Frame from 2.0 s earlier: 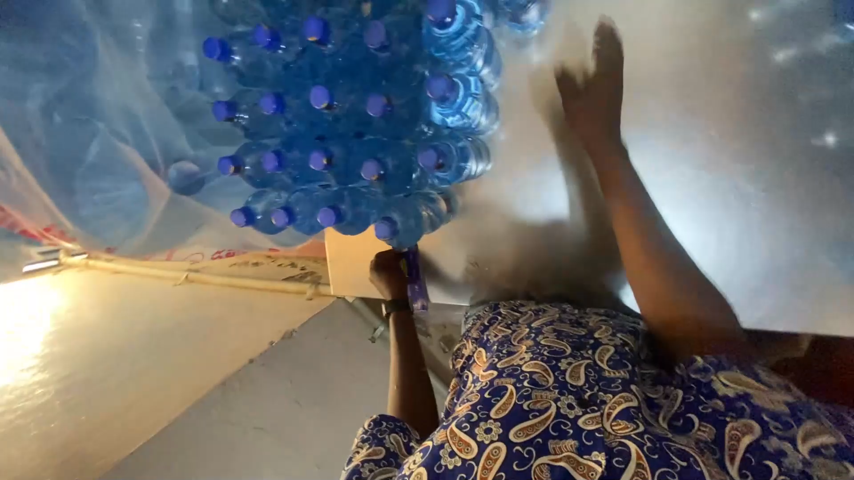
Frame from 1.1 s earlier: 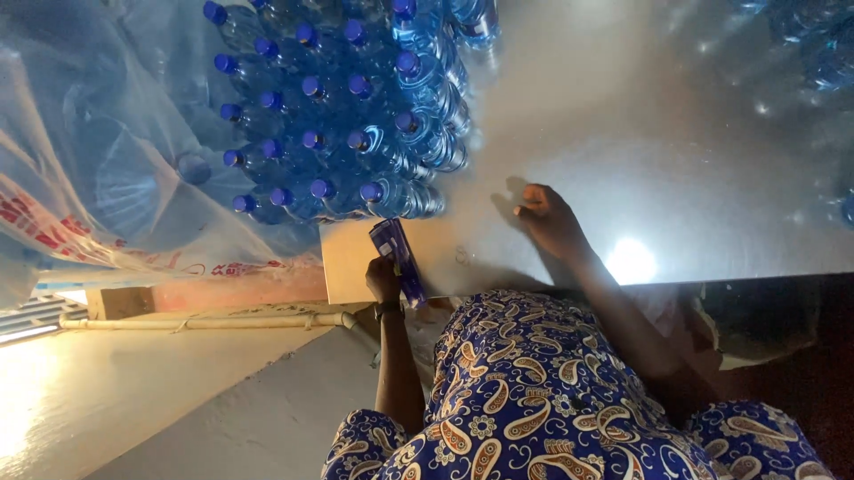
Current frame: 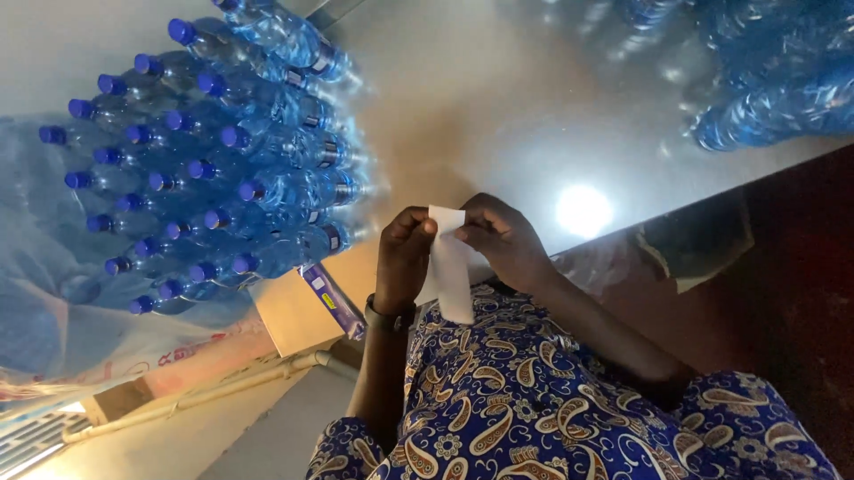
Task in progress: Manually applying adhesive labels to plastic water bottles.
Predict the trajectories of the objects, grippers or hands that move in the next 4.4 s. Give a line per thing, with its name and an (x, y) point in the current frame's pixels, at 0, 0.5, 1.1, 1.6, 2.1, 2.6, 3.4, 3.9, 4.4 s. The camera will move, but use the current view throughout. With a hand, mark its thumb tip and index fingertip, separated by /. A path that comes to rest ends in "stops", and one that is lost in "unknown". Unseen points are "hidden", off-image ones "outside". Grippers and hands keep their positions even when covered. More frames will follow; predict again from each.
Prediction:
purple adhesive bottle label: (450, 260) (461, 264) (504, 321) (646, 305) (557, 334) (532, 311) (525, 223) (551, 228) (544, 141)
white label backing paper: hidden hidden hidden (408, 221) (470, 335) (432, 360) (477, 300) (487, 285) (606, 296)
left hand: (433, 219)/(440, 224) (454, 229)/(456, 222) (501, 321)/(516, 300) (314, 201)/(333, 178) (556, 331)/(564, 308) (547, 324)/(552, 305) (512, 177)/(510, 164) (547, 204)/(543, 192) (505, 150)/(503, 139)
right hand: (459, 225)/(458, 225) (474, 240)/(469, 249) (509, 317)/(508, 311) (705, 348)/(711, 357) (574, 342)/(572, 328) (539, 316)/(557, 306) (474, 328)/(504, 266) (499, 303)/(550, 256) (576, 315)/(576, 312)

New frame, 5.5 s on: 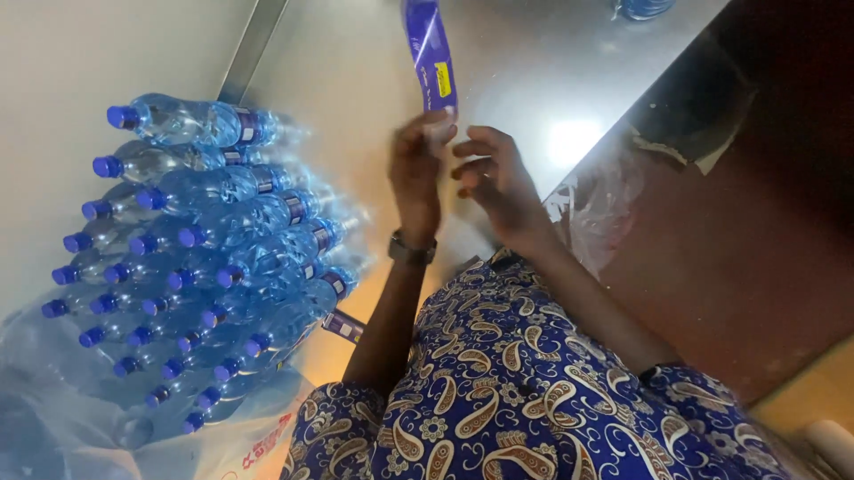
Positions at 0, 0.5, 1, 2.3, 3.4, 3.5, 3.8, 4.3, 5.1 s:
purple adhesive bottle label: (431, 56) (528, 58) (533, 149) (441, 211) (440, 212) (441, 212) (434, 221) (428, 212) (395, 221)
blue plastic water bottle: hidden hidden outside (456, 157) (444, 162) (442, 162) (434, 169) (430, 166) (363, 153)
left hand: (432, 150)/(420, 126) (397, 54)/(379, 20) outside (434, 202)/(428, 203) (426, 198)/(428, 206) (424, 201)/(431, 212) (422, 206)/(436, 217) (421, 207)/(427, 213) (391, 230)/(376, 203)
right hand: (467, 173)/(470, 132) (570, 109)/(583, 102) (588, 164)/(584, 155) (477, 194)/(481, 210) (462, 199)/(472, 193) (464, 193)/(463, 198) (460, 194)/(455, 203) (407, 163)/(415, 154) (396, 146)/(372, 130)

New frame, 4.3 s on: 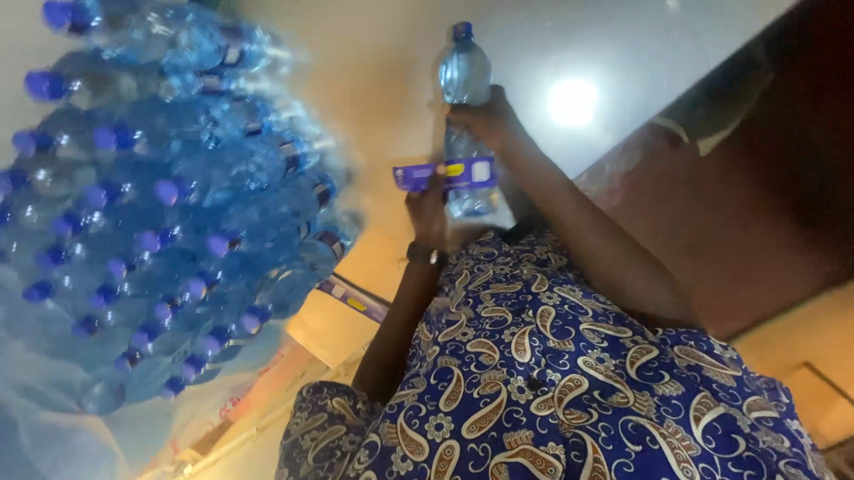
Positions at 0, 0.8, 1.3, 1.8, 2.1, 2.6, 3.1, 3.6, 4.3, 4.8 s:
purple adhesive bottle label: (451, 173) (438, 191) hidden hidden hidden hidden hidden hidden hidden hidden
blue plastic water bottle: (467, 123) (456, 97) (267, 94) (239, 90) (224, 88) stops
purple adhesive bottle label: hidden hidden hidden hidden (347, 306) (370, 273) (395, 243) (399, 218) (541, 160) (441, 203)
white label backing paper: hidden hidden hidden hidden hidden hidden hidden hidden (342, 234) (462, 295)
left hand: (444, 167)/(446, 172) (429, 200)/(408, 163) (388, 274)/(395, 269) (358, 300)/(365, 309) (344, 318)/(334, 311) (348, 269)/(337, 251) (369, 232)/(376, 227) (397, 241)/(389, 224) (372, 221)/(347, 192) (498, 217)/(516, 210)
right hand: (437, 113)/(444, 103) (467, 105)/(428, 76) (264, 123)/(258, 50) unknown

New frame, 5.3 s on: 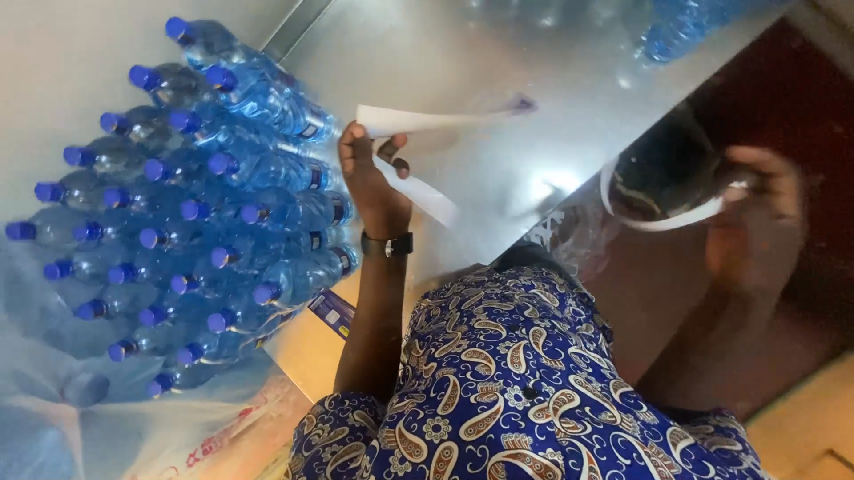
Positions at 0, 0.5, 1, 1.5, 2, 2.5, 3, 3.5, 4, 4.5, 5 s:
purple adhesive bottle label: (440, 117) (477, 106) (525, 84) (619, 108) (650, 154) (509, 152) (468, 183) (467, 184) (465, 187) (455, 195) (449, 192)
white label backing paper: (420, 193) (538, 250) (591, 233) hidden hidden hidden hidden hidden hidden hidden hidden
blue plastic water bottle: hidden hidden hidden hidden hidden (480, 103) (483, 133) (483, 133) (483, 133) (467, 143) (467, 145)
left hand: (361, 132)/(365, 127) (444, 121)/(449, 112) (517, 152)/(507, 131) (583, 182)/(589, 100) unknown
right hand: (718, 191)/(735, 155) (594, 219)/(591, 207) (592, 242)/(610, 233) (606, 159)/(622, 154) (680, 205)/(684, 196) (583, 139)/(590, 141) (513, 179)/(515, 187) (514, 176)/(511, 189) (509, 174)/(508, 187) (488, 176)/(482, 186) (479, 147)/(480, 152)

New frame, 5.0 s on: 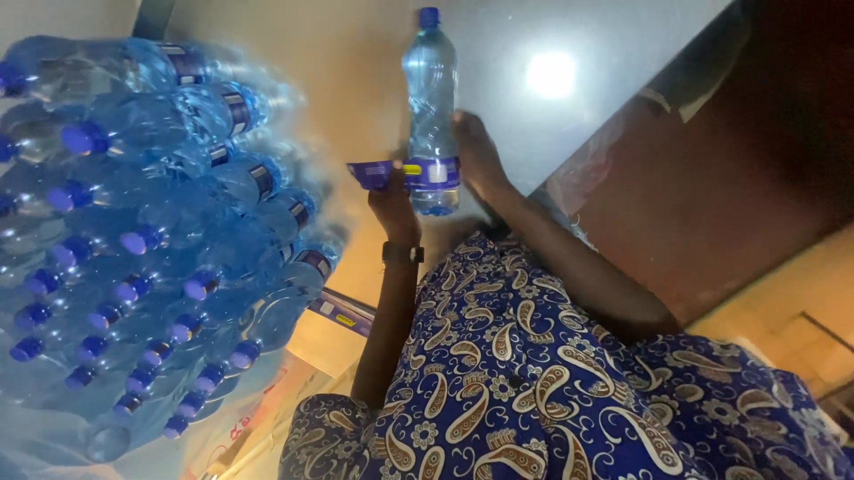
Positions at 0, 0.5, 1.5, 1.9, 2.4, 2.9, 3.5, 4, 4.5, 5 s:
purple adhesive bottle label: (419, 172) (456, 181) hidden hidden hidden hidden hidden hidden hidden hidden
blue plastic water bottle: (431, 113) (458, 109) (323, 156) (217, 159) stops
purple adhesive bottle label: hidden hidden hidden hidden (333, 317) (346, 261) (385, 278) (403, 200) (469, 204) (442, 231)
white label backing paper: hidden hidden hidden hidden hidden hidden hidden (307, 262) (420, 299) (467, 298)
left hand: (400, 161)/(403, 169) (420, 162)/(423, 172) (387, 240)/(368, 219) (345, 304)/(336, 315) (341, 320)/(342, 317) (350, 279)/(341, 259) (349, 249)/(351, 243) (270, 259)/(273, 275) (438, 240)/(407, 186) (428, 212)/(429, 201)
right hand: (446, 116)/(450, 111) (479, 102)/(441, 98) (335, 186)/(327, 125) (228, 185)/(203, 129) (352, 212)/(350, 183) (353, 267)/(353, 253) (384, 242)/(385, 245) (447, 179)/(454, 179) (483, 201)/(485, 188) (500, 205)/(498, 188)

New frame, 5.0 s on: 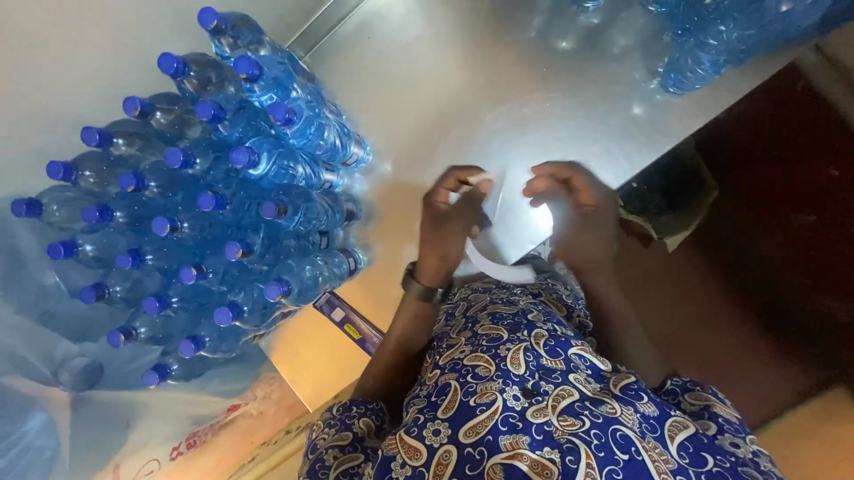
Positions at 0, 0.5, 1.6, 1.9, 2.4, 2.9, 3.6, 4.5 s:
purple adhesive bottle label: (488, 203) (487, 186) (481, 209) (473, 193) (440, 177) (459, 132) (518, 119) (612, 200)
white label backing paper: (496, 268) (492, 261) (482, 265) (482, 262) (399, 214) (498, 204) hidden hidden
left hand: (482, 183)/(484, 176) (483, 192)/(488, 184) (446, 190)/(450, 186) (473, 190)/(477, 186) (369, 170)/(372, 169) (426, 149)/(425, 139) (538, 199)/(534, 164) outside
right hand: (542, 178)/(541, 171) (508, 185)/(513, 166) (577, 155)/(580, 141) (488, 190)/(505, 159) (752, 144)/(769, 129) (538, 238)/(533, 231) (586, 232)/(573, 216) (665, 204)/(663, 199)

